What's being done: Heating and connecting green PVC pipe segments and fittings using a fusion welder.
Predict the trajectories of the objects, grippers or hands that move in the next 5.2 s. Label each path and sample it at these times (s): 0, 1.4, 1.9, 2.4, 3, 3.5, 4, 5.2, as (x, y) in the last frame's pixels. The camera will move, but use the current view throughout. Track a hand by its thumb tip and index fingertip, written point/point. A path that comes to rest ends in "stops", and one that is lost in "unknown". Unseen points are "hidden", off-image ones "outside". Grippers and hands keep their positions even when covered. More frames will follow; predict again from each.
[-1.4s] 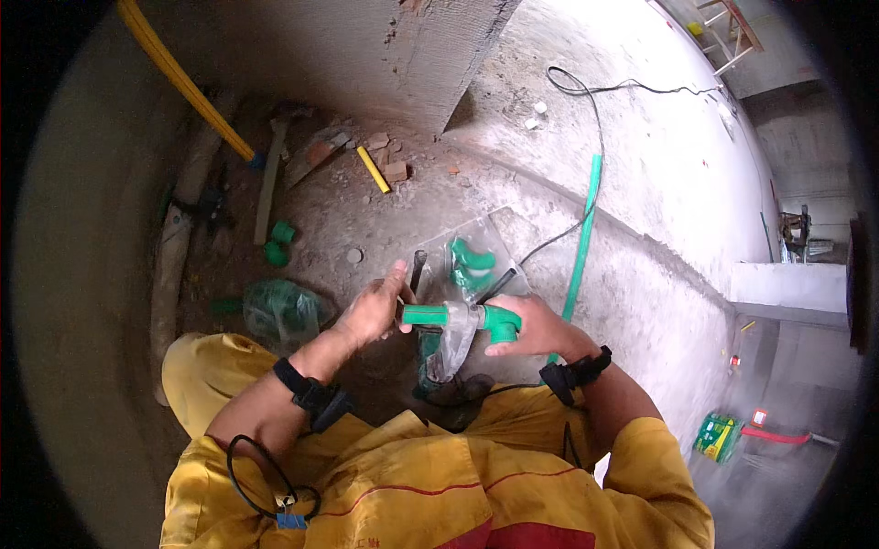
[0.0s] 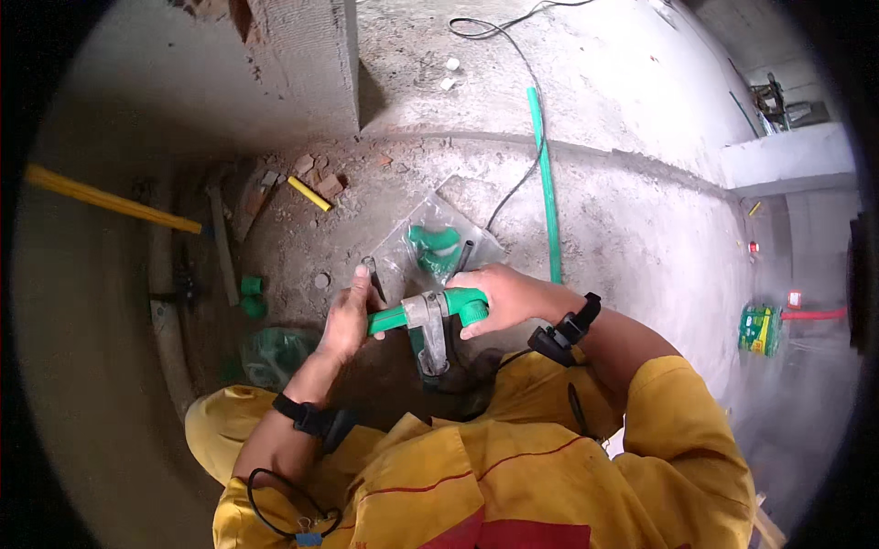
short green pipe segment: (387, 320) (392, 296) (378, 294) (376, 299) (370, 292) (324, 263) (334, 258) (323, 264)
green threaded tee fitting: (467, 305) (455, 271) (453, 273) (449, 279) (434, 265) (373, 223) stops
fusion welder with green handle: (433, 349) (438, 339) (442, 342) (450, 339) (427, 340) (379, 315) (367, 308) (367, 308)
left hand: (366, 271)/(380, 315) (369, 286)/(384, 312) (380, 299)/(379, 304) (379, 307)/(372, 310) (353, 293)/(356, 307) (302, 275)/(316, 279) (324, 255)/(325, 272) (325, 264)/(316, 263)
right hand: (470, 334)/(452, 291) (465, 293)/(441, 257) (464, 290)/(441, 259) (459, 291)/(439, 268) (439, 278)/(421, 253) (379, 241)/(364, 217) (378, 241)/(366, 222) (364, 216)/(370, 218)

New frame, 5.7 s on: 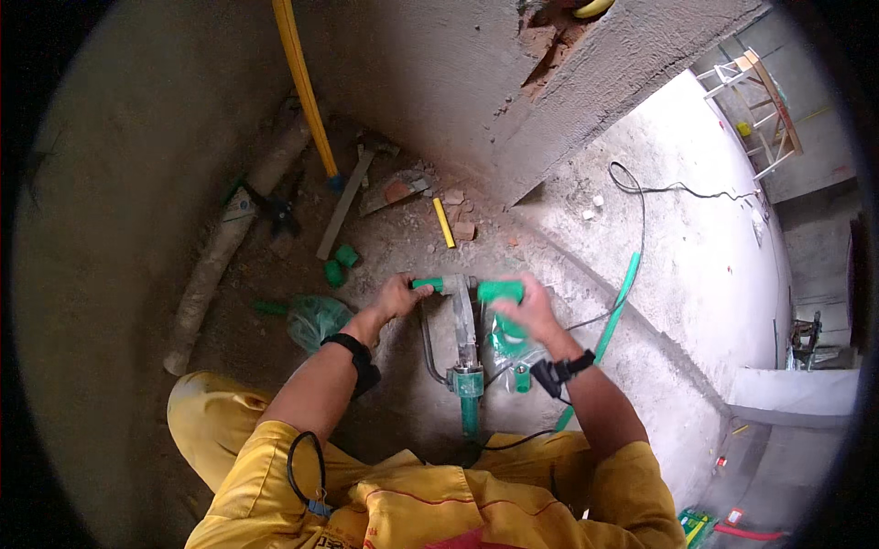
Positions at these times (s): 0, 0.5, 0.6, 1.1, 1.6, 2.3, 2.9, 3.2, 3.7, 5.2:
short green pipe segment: (427, 284) (434, 284) (429, 286) (430, 248) (419, 367) (424, 390) (423, 451) (423, 454) (427, 446) (477, 374)
green threaded tee fitting: (500, 292) (428, 413) (429, 412) (424, 392) (502, 388) (496, 404) (487, 461) (481, 466) (479, 459) (442, 341)
left hand: (430, 287)/(419, 287) (438, 289)/(419, 291) (435, 288)/(422, 293) (422, 264)/(414, 255) (419, 377)/(415, 365) (432, 407)/(426, 384) (434, 473)/(426, 443) (438, 476)/(429, 446) (442, 468)/(432, 438) (423, 322)/(442, 325)
right hand: (493, 312)/(500, 291) (428, 430)/(428, 399) (429, 430)/(429, 400) (420, 413)/(433, 376) (481, 423)/(494, 359) (473, 439)/(484, 377) (461, 493)/(470, 430) (455, 500)/(461, 436) (452, 492)/(461, 430) (477, 363)/(465, 380)

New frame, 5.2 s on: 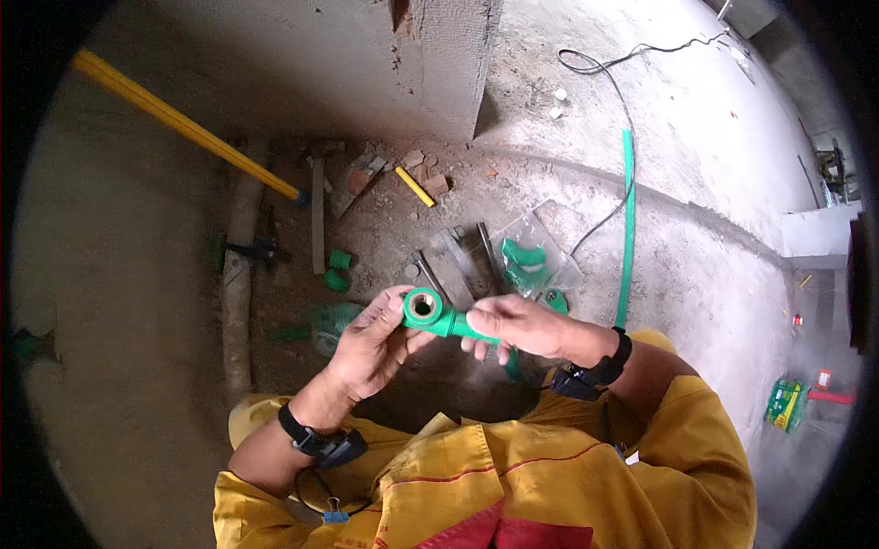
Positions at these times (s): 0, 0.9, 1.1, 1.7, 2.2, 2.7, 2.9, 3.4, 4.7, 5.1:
short green pipe segment: (475, 329) (499, 377) (500, 395) (504, 417) (498, 366) (505, 387) (503, 387) (507, 366) (506, 370) (353, 175)
green threaded tee fitting: (427, 310) (448, 398) (449, 417) (456, 433) (448, 373) (452, 391) (457, 393) (451, 370) (455, 376) (324, 217)
left hand: (397, 301)/(423, 294) (467, 427)/(470, 368) (467, 437)/(475, 386) (466, 449)/(483, 405) (455, 395)/(459, 348) (473, 418)/(471, 377) (479, 419)/(476, 379) (463, 396)/(457, 339) (462, 403)/(462, 350) (354, 241)/(318, 195)
right hand: (468, 319)/(471, 338) (501, 289)/(450, 344) (495, 308)/(437, 364) (497, 370)/(454, 394) (499, 295)/(468, 333) (510, 293)/(475, 344) (514, 309)/(480, 349) (524, 275)/(488, 318) (531, 271)/(471, 325) (501, 254)/(482, 266)

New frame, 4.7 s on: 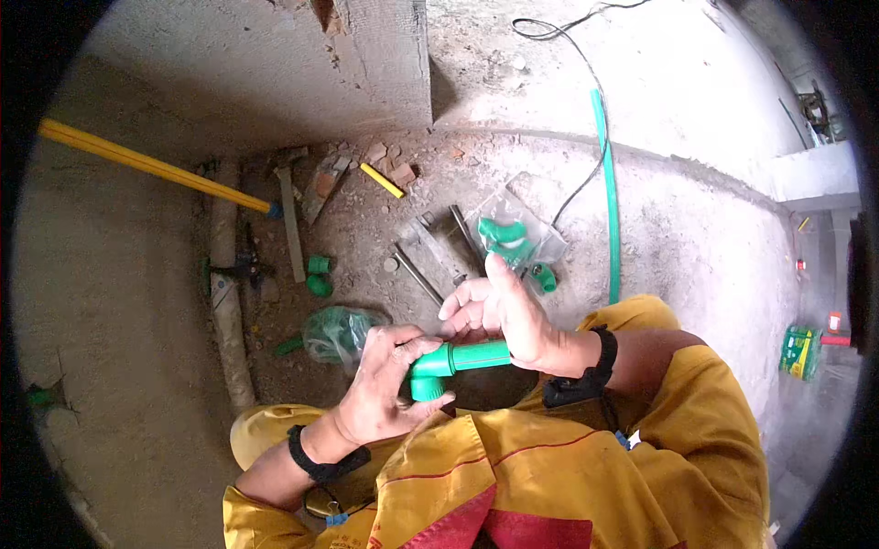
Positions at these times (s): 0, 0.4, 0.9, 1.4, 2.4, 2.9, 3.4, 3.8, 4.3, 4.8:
short green pipe segment: (482, 355) (303, 181) (341, 194) (481, 342) (488, 359) (491, 355) (485, 352) (487, 355) (457, 324) (454, 296)
green threaded tee fitting: (430, 368) (285, 227) (307, 243) (426, 368) (438, 380) (442, 375) (435, 361) (444, 368) (408, 321) (390, 310)
left hand: (443, 394)/(432, 340) (315, 246)/(273, 207) (332, 270)/(296, 217) (450, 394)/(449, 332) (446, 401)/(451, 342) (451, 396)/(450, 336) (433, 373)/(435, 342) (430, 378)/(449, 336) (404, 339)/(406, 287) (400, 334)/(405, 308)
right hand: (494, 248)/(442, 313) (465, 235)/(451, 250) (472, 223)/(455, 252) (480, 239)/(433, 304) (477, 255)/(436, 315) (484, 253)/(436, 302) (488, 241)/(443, 298) (489, 248)/(443, 298) (454, 292)/(441, 318) (447, 313)/(436, 281)

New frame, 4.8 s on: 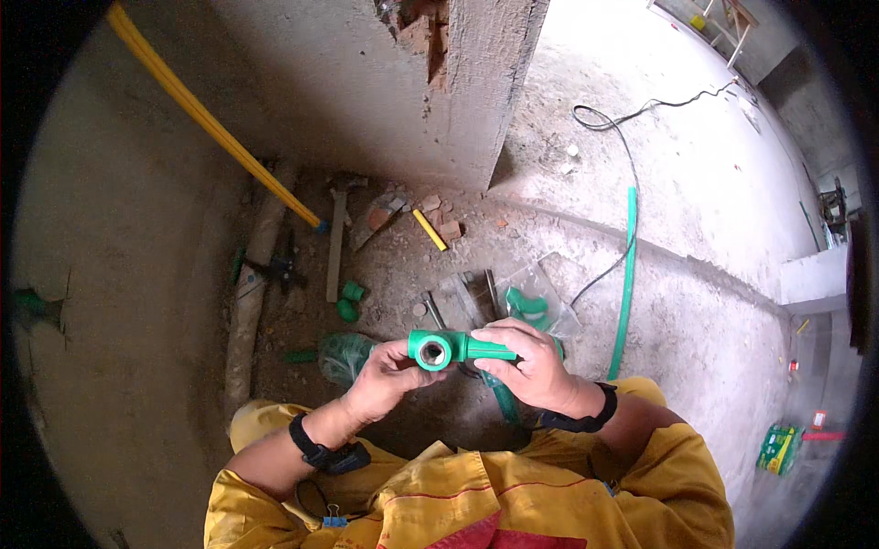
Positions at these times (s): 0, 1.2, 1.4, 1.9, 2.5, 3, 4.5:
short green pipe segment: (492, 349) (384, 319) (364, 318) (401, 272) stops
green threaded tee fitting: (435, 349) (349, 305) (341, 306) (379, 257) stops
short green pipe offcut: (238, 265) (238, 265) (238, 265) (238, 265) (235, 261) (220, 252) (398, 534)
left hand: (435, 372)/(444, 351) (372, 324)/(368, 316) (350, 305)/(345, 307) (314, 339)/(309, 331) (233, 258)/(223, 256) (233, 255)/(229, 247) (443, 511)/(444, 526)
right hand: (482, 362)/(480, 333) (476, 353)/(473, 333) (472, 365)/(468, 346) (471, 376)/(468, 357) (521, 384)/(525, 370) (595, 364)/(600, 353) outside/(404, 490)

